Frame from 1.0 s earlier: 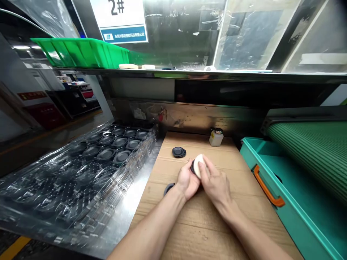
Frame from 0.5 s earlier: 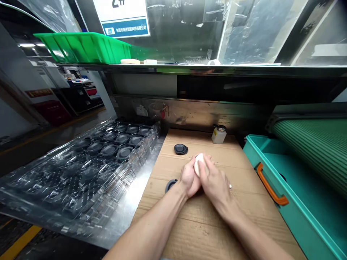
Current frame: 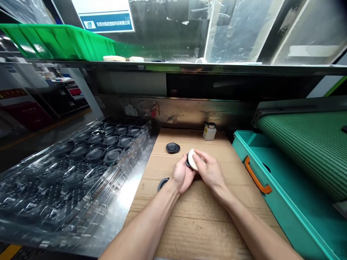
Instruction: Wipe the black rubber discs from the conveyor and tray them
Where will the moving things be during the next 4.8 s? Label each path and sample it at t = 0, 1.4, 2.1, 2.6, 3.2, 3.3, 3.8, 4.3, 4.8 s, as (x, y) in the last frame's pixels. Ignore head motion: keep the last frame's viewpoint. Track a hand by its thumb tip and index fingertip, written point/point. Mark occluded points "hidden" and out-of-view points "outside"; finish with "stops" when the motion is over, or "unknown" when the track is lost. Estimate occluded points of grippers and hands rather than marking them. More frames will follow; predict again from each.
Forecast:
white sponge pad: (192, 159) (203, 160) (201, 160) (199, 160) (200, 158) (213, 152) (213, 161) (212, 161) (218, 161)
small white cloth: (214, 180) (214, 180) (214, 180) (214, 180) (214, 180) (214, 180) (214, 180) (214, 180) (202, 160)
right hand: (194, 161)/(191, 155) (198, 159)/(194, 158) (198, 157)/(194, 153) (198, 156)/(195, 151) (199, 157)/(198, 150) (209, 152)/(208, 147) (215, 158)/(215, 157) (212, 158)/(212, 158) (202, 161)/(197, 160)

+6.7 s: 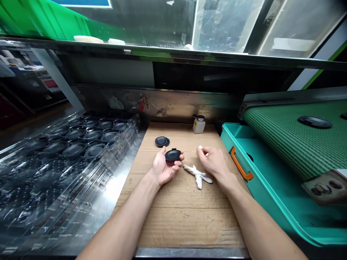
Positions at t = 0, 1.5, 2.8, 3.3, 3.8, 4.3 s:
black rubber disc: (173, 155) (170, 149) (179, 150) (175, 149) (173, 150) (153, 180)
white sponge pad: (201, 149) hidden (173, 156) (198, 143) (183, 167) (209, 149)
left hand: (168, 147)/(182, 151) (169, 143)/(173, 141) (171, 146)/(180, 143) (170, 145)/(177, 141) (168, 143)/(174, 142) (161, 170)/(155, 169)
right hand: (198, 150)/(201, 157) (190, 161)/(191, 157) (176, 163)/(174, 153) (194, 149)/(196, 139) (184, 164)/(178, 154) (206, 149)/(206, 147)

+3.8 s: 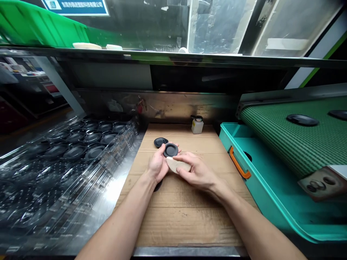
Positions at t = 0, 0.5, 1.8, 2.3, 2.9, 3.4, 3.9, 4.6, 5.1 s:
black rubber disc: (171, 150) (152, 180) (156, 171) (154, 172) stops
black rubber disc: (303, 120) (303, 120) (303, 120) (303, 120) (203, 144) (176, 150) (179, 146) (175, 151) (180, 151)
white sponge pad: (177, 165) (202, 147) (203, 145) (203, 145) (203, 143) (182, 151) (176, 150) (178, 150) (188, 148)
left hand: (166, 143)/(171, 142) (159, 170)/(154, 169) (157, 180)/(166, 165) (288, 119)/(273, 110) (211, 144)/(207, 142) (174, 141)/(185, 141) (174, 143)/(181, 139) (175, 144)/(183, 141) (176, 146)/(182, 142)
right hand: (182, 164)/(176, 154) (205, 149)/(205, 147) (206, 147)/(206, 147) (203, 148)/(204, 145) (202, 151)/(200, 149) (180, 159)/(177, 146) (179, 154)/(175, 145) (181, 154)/(178, 146) (187, 152)/(190, 140)

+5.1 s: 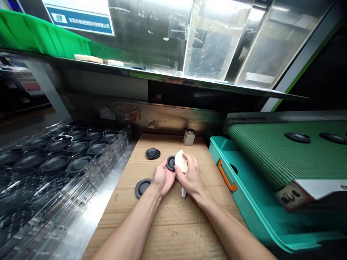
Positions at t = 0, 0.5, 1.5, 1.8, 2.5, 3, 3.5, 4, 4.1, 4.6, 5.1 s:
black rubber disc: (172, 163) (174, 165) (171, 165) (172, 163) (171, 164) (170, 163) (164, 160) (171, 164) (175, 168) (169, 166) (176, 173)
white sponge pad: (181, 161) (177, 160) (176, 167) (178, 162) (174, 161) (175, 161) (184, 162) (192, 162) stops
small white cloth: (184, 193) (184, 193) (184, 193) (184, 193) (184, 193) (184, 193) (184, 193) (184, 164) (179, 170) (192, 163) (185, 173)
left hand: (168, 158)/(174, 155) (172, 159)/(179, 157) (170, 158)/(176, 155) (168, 156)/(174, 154) (172, 159)/(178, 157) (168, 158)/(175, 156) (158, 157)/(168, 154) (164, 156)/(174, 156) (171, 158)/(179, 157) (165, 157)/(177, 164) (173, 161)/(183, 170)
right hand: (179, 165)/(182, 153) (178, 163)/(178, 155) (178, 165)/(177, 158) (177, 165)/(176, 157) (177, 162)/(176, 154) (177, 163)/(177, 156) (184, 166)/(187, 166) (186, 162)/(183, 160) (180, 167)/(177, 165) (191, 155)/(191, 157) (182, 168)/(178, 170)

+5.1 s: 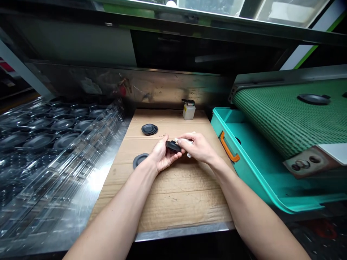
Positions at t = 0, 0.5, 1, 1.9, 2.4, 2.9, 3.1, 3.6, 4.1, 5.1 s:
black rubber disc: (173, 147) (179, 155) (177, 154) (178, 155) (179, 156) (172, 147) (171, 145) (171, 145) (175, 136) (166, 135)
white sponge pad: (193, 135) (193, 135) (193, 135) (193, 135) (193, 135) (193, 135) (193, 135) (194, 137) (169, 141) (198, 135)
small white cloth: (183, 146) (187, 147) (185, 147) (183, 147) (185, 148) (186, 141) (188, 146) (199, 156) (199, 156) (189, 156)
left hand: (170, 135)/(181, 143) (179, 138)/(187, 154) (178, 138)/(186, 153) (178, 138)/(188, 153) (179, 138)/(187, 152) (170, 138)/(182, 146) (170, 138)/(182, 144) (169, 136)/(183, 143) (167, 132)/(175, 130) (178, 139)/(157, 116)
right hand: (180, 141)/(176, 144) (185, 149)/(186, 157) (182, 147)/(183, 153) (185, 148)/(183, 152) (184, 148)/(183, 153) (191, 141)/(189, 145) (191, 145)/(194, 152) (190, 139)/(192, 133) (170, 143)/(165, 137) (185, 152)/(185, 152)

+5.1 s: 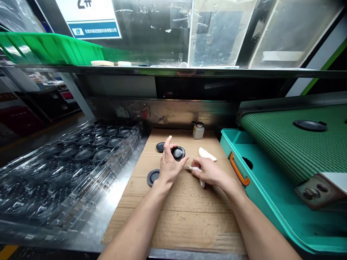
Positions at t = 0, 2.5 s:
small white cloth: (198, 174) (200, 167)
left hand: (188, 157)/(171, 137) outside
right hand: (194, 170)/(195, 170) outside

